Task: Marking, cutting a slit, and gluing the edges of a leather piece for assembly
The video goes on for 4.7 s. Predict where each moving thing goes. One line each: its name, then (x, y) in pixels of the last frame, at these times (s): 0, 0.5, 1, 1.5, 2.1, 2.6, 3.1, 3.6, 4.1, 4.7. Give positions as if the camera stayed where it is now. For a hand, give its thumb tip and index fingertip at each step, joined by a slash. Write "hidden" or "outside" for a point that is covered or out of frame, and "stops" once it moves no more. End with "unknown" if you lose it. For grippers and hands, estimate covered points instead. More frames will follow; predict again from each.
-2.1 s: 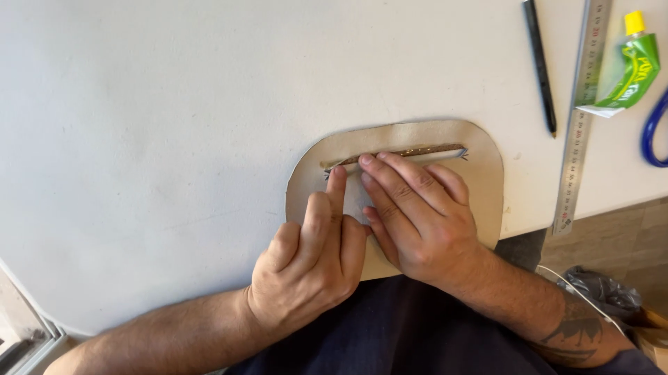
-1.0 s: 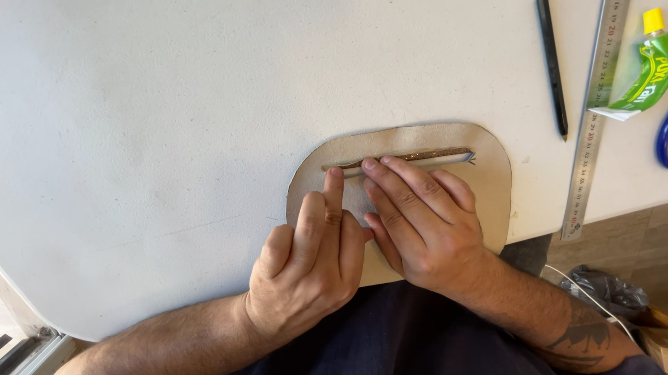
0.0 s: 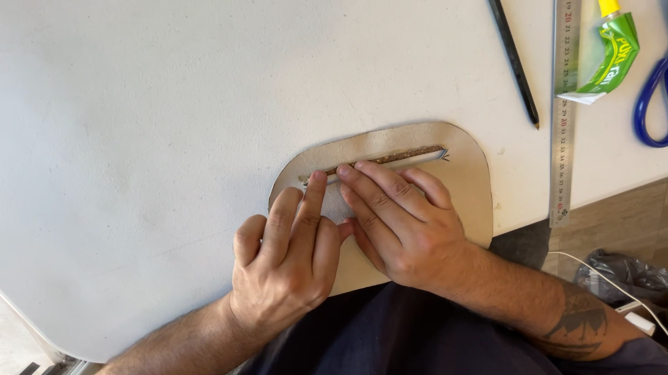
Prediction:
beige leather piece with slit: (384, 205) (381, 198) (382, 204) (383, 202) (384, 207) (383, 211) (378, 211) (381, 211) (378, 218) (375, 221)
left hand: (358, 225)/(318, 239) (352, 221)/(318, 230) (308, 206)/(317, 224) (347, 221)/(316, 239) (305, 202)/(307, 201) (275, 193)/(309, 185) (281, 186)/(300, 179) (286, 183)/(298, 177) (269, 192)/(298, 191) (169, 153)/(165, 174)
right hand: (350, 216)/(343, 186) (340, 218)/(343, 187) (339, 218)/(334, 189) (341, 226)/(333, 185) (333, 227)/(334, 190) (332, 224)/(326, 182) (330, 225)/(330, 190) (331, 224)/(318, 188) (331, 229)/(320, 193) (337, 242)/(326, 201)

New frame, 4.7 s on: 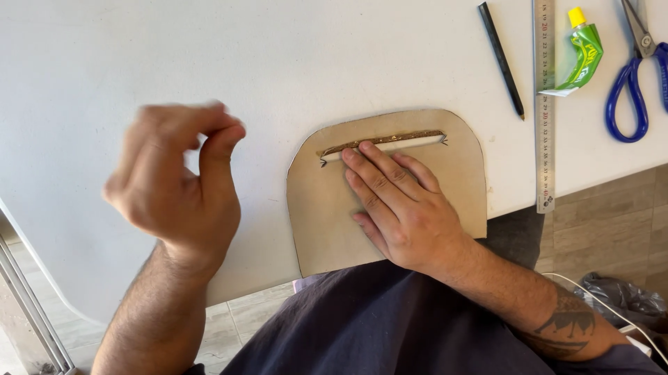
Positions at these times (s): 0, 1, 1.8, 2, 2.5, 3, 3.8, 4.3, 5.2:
beige leather piece with slit: (387, 189) (357, 190) (375, 192) (377, 193) (388, 197) (378, 183) (376, 192) (386, 198) (415, 197)
left hand: (227, 105)/(224, 119) (295, 143)/(304, 138) (290, 138)/(304, 143) (282, 142)/(305, 151) (314, 158)/(307, 169) (304, 173)/(303, 196) (310, 178)/(301, 197) (312, 175)/(305, 196) (377, 203)/(391, 182)
right hand: (352, 209)/(345, 170) (318, 208)/(316, 164) (408, 207)/(416, 199) (411, 220)/(420, 199) (343, 215)/(339, 187) (348, 211)/(352, 194) (348, 221)/(353, 195) (370, 203)/(373, 171) (398, 215)/(402, 182)

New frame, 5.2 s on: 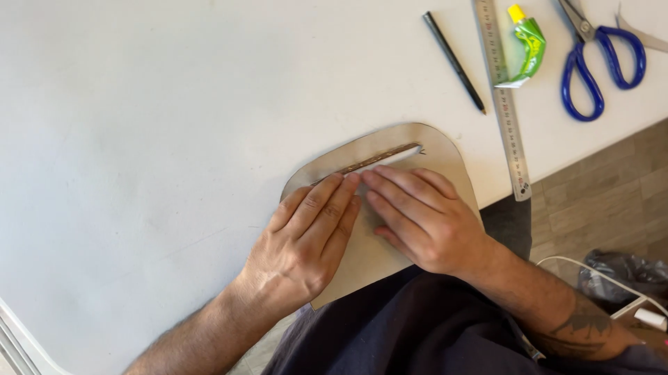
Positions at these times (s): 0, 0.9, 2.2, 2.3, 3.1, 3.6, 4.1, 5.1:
beige leather piece with slit: (383, 208) (381, 200) (383, 206) (384, 212) (371, 196) (366, 202) (364, 182) (369, 176)
green glue tube: (530, 52) (530, 52) (530, 52) (530, 52) (530, 52) (530, 52) (555, 44) (405, 288)
yellow glue cap: (516, 14) (516, 14) (516, 14) (516, 14) (516, 14) (516, 14) outside (331, 270)
left hand: (344, 220)/(356, 197) (378, 224)/(360, 179) (375, 230)/(371, 180) (379, 229)/(370, 180) (355, 219)/(342, 171) (242, 160)/(266, 161) (255, 171)/(264, 172) (319, 281)/(320, 269)
right hand: (371, 227)/(370, 194) (373, 219)/(372, 182) (390, 221)/(398, 162) (400, 220)/(406, 162) (452, 179)/(458, 157) (546, 85)/(557, 75) (579, 31)/(567, 28) (364, 291)/(356, 252)

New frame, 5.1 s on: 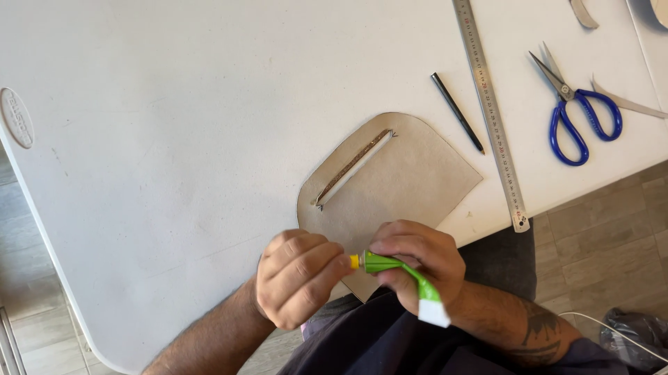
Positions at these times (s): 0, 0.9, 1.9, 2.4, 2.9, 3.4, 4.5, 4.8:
beige leather piece with slit: (386, 196) (386, 196) (362, 200) (356, 200) stops
green glue tube: (412, 279) (415, 279) (330, 174) (322, 186) (322, 187) (320, 192) stops
left hand: (345, 266)/(345, 258) (379, 280)/(370, 256) (325, 239)/(327, 251) (327, 234)/(329, 245) stops
right hand: (379, 278)/(373, 249) (394, 277)/(390, 257) (309, 177)/(314, 177) (305, 185)/(305, 185) (305, 186)/(305, 186) (298, 189)/(299, 188) (296, 201)/(294, 187) (297, 199)/(297, 187)

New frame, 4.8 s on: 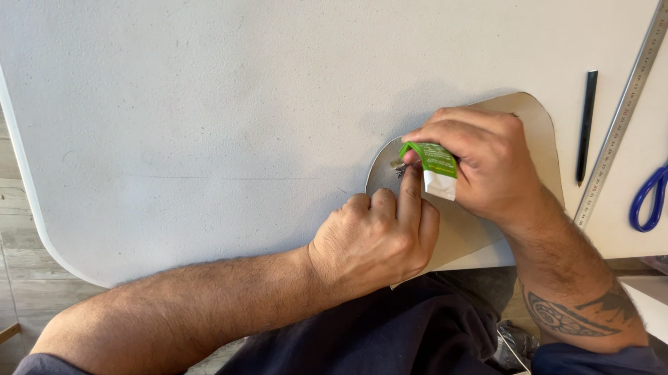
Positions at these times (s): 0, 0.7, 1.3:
green glue tube: (435, 164) (446, 161) (530, 138)
right hand: (397, 157)/(402, 141) (406, 152)/(413, 135) (483, 137)/(471, 123)

